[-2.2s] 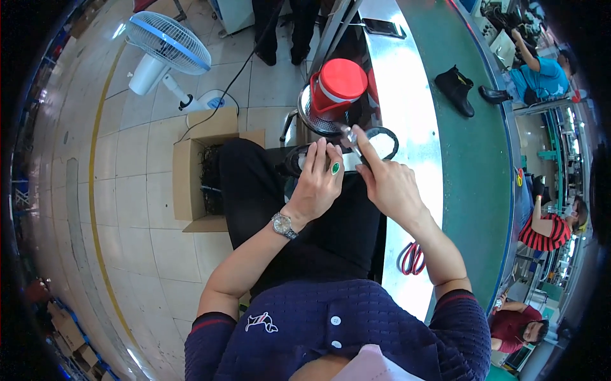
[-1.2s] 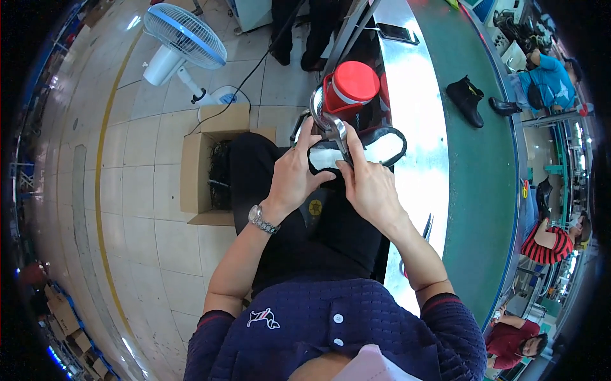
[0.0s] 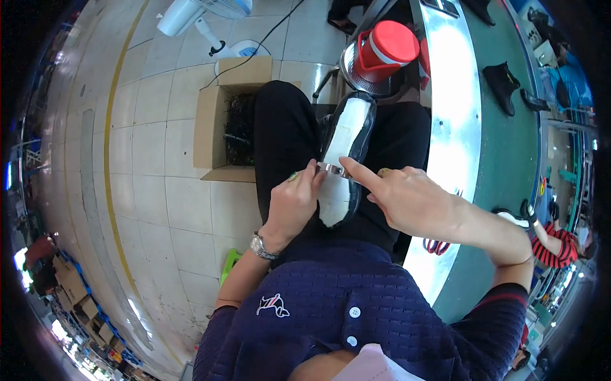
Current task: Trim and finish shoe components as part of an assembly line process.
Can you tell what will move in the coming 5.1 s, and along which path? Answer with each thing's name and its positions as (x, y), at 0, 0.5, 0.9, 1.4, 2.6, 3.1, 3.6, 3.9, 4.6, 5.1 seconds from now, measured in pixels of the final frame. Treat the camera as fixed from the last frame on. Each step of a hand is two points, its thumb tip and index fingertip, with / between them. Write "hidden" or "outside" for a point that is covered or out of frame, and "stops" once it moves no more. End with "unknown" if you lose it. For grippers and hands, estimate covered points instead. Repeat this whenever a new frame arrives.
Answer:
black ankle boot with white insole: (346, 157) (349, 161) (353, 163) (349, 162) (348, 157) (352, 157) (355, 154) (351, 153) (348, 155) (334, 172)
green-handled lasting pliers: (348, 174) (356, 184) (360, 132) (361, 115) (378, 186) (363, 199) (332, 192) (341, 178) (337, 213) (359, 120)
left hand: (321, 176)/(315, 162) (327, 147)/(334, 131) (348, 150)/(337, 127) (346, 148)/(339, 124) (306, 160)/(338, 152) (333, 175)/(327, 144) (335, 189)/(338, 175) (330, 192)/(339, 168) (337, 219)/(333, 177) (347, 159)/(334, 135)
right hand: (383, 194)/(350, 161) (378, 204)/(357, 171) (387, 164)/(359, 119) (376, 135)/(350, 95) (388, 198)/(349, 184) (391, 200)/(344, 187) (362, 196)/(323, 171) (364, 189)/(332, 157) (360, 216)/(313, 205) (367, 143)/(347, 100)

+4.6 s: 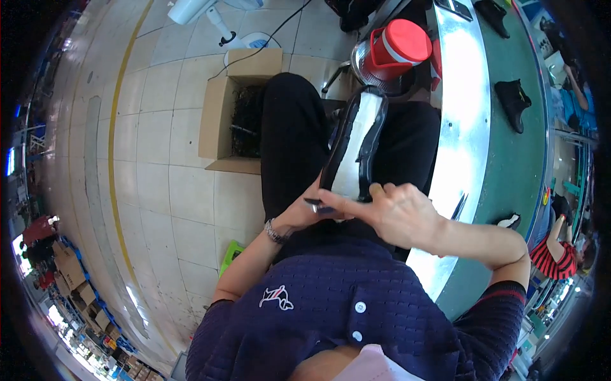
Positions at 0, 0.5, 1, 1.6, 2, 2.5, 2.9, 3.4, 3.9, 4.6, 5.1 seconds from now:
black ankle boot with white insole: (355, 150) (341, 167) (355, 135) (368, 139) (490, 199) (501, 240) stops
black ankle boot with white insole: (513, 104) (513, 104) (513, 104) (513, 104) (513, 104) (513, 104) (513, 120) (490, 186) (391, 159) (332, 159) (358, 151)
green-handled lasting pliers: (344, 207) (371, 113) (447, 147) (448, 170) (448, 170) (448, 170) (448, 170) hidden hidden (449, 152) (400, 134)
thin black tie strap: hidden hidden hidden hidden hidden hidden hidden hidden hidden (319, 139) (353, 127)
left hand: (342, 213)/(340, 171) (356, 153)/(343, 129) (367, 191)/(352, 110) (399, 209)/(393, 145) (452, 284)/(472, 270) (519, 251)/(525, 250) (407, 165)/(407, 156) (416, 212)/(438, 144) (374, 208)/(377, 128) (328, 147)/(329, 144) (353, 125)/(340, 99)
right hand: (366, 211)/(319, 197) (376, 138)/(359, 93) (430, 163)/(453, 138) (396, 224)/(429, 163) (496, 208)/(506, 211) (505, 102)/(516, 103) (507, 105)/(508, 108) (541, 157)/(530, 154) (452, 123)/(445, 110) (445, 169)/(448, 162) (404, 161)/(400, 126)

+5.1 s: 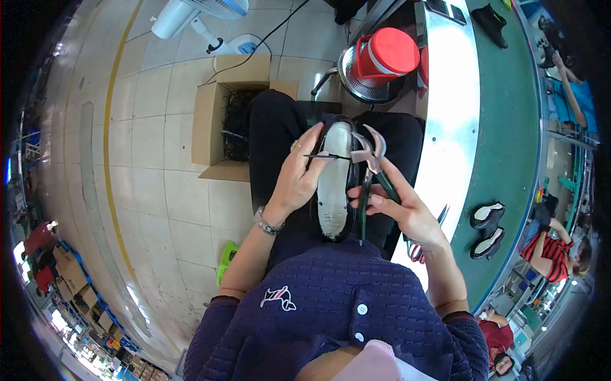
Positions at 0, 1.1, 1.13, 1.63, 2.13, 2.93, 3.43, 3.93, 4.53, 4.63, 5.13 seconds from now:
black ankle boot with white insole: (336, 178) (338, 175) (338, 177) (338, 178) (336, 180) (323, 178) (327, 180) (334, 179) (333, 177) (333, 177) (328, 176)
green-handled lasting pliers: (372, 171) (368, 145) (370, 137) (383, 116) (360, 132) (439, 171) (432, 179) stops
red-handled scissors: (425, 243) (425, 243) (425, 243) (425, 243) (425, 243) (425, 243) (429, 237) (379, 224) (399, 208) (425, 213) (451, 177)
thin black tie strap: (330, 156) (335, 160) (335, 161) (336, 159) (333, 159) (317, 156) (323, 157) (331, 156) (261, 131) (251, 127) (204, 113)
left hand: (330, 156)/(318, 126) (321, 150)/(338, 130) (320, 151)/(338, 130) (317, 154)/(340, 127) (320, 150)/(333, 130) (335, 124)/(335, 111) (329, 134)/(328, 110) (329, 154)/(326, 151) (323, 162)/(324, 162) (321, 163)/(323, 165) (218, 117)/(203, 113)
right hand: (377, 194)/(377, 155) (378, 182)/(377, 133) (381, 176)/(381, 125) (368, 157)/(378, 107) (371, 162)/(365, 117) (423, 187)/(442, 175) (422, 246)/(426, 243) (394, 243)/(366, 246) (386, 224)/(386, 234) (410, 206)/(410, 211) (445, 186)/(455, 182)

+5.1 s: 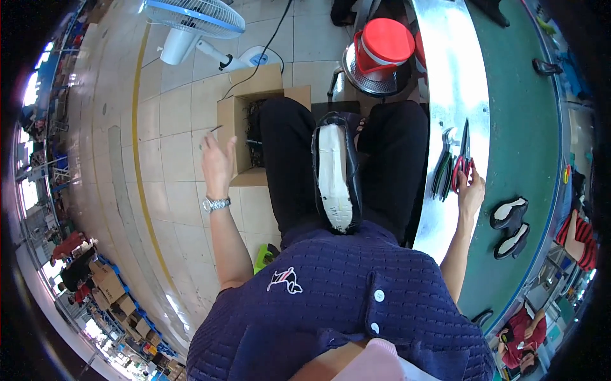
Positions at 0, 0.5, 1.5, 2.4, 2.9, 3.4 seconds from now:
black ankle boot with white insole: (337, 173) (333, 173) (379, 116) (381, 130) stops
green-handled lasting pliers: (444, 166) (445, 156) (464, 156) (422, 138) (439, 116) (425, 116)
left hand: (228, 130)/(215, 128) (321, 186)/(318, 192) (392, 98)/(388, 82) (381, 147)/(388, 104) (380, 139)/(387, 116) (380, 142)/(387, 118)
right hand: (462, 172)/(473, 168) (439, 156)/(455, 146) (456, 152)/(457, 133) (415, 158)/(419, 122) (428, 142)/(426, 102) (421, 135)/(425, 99)

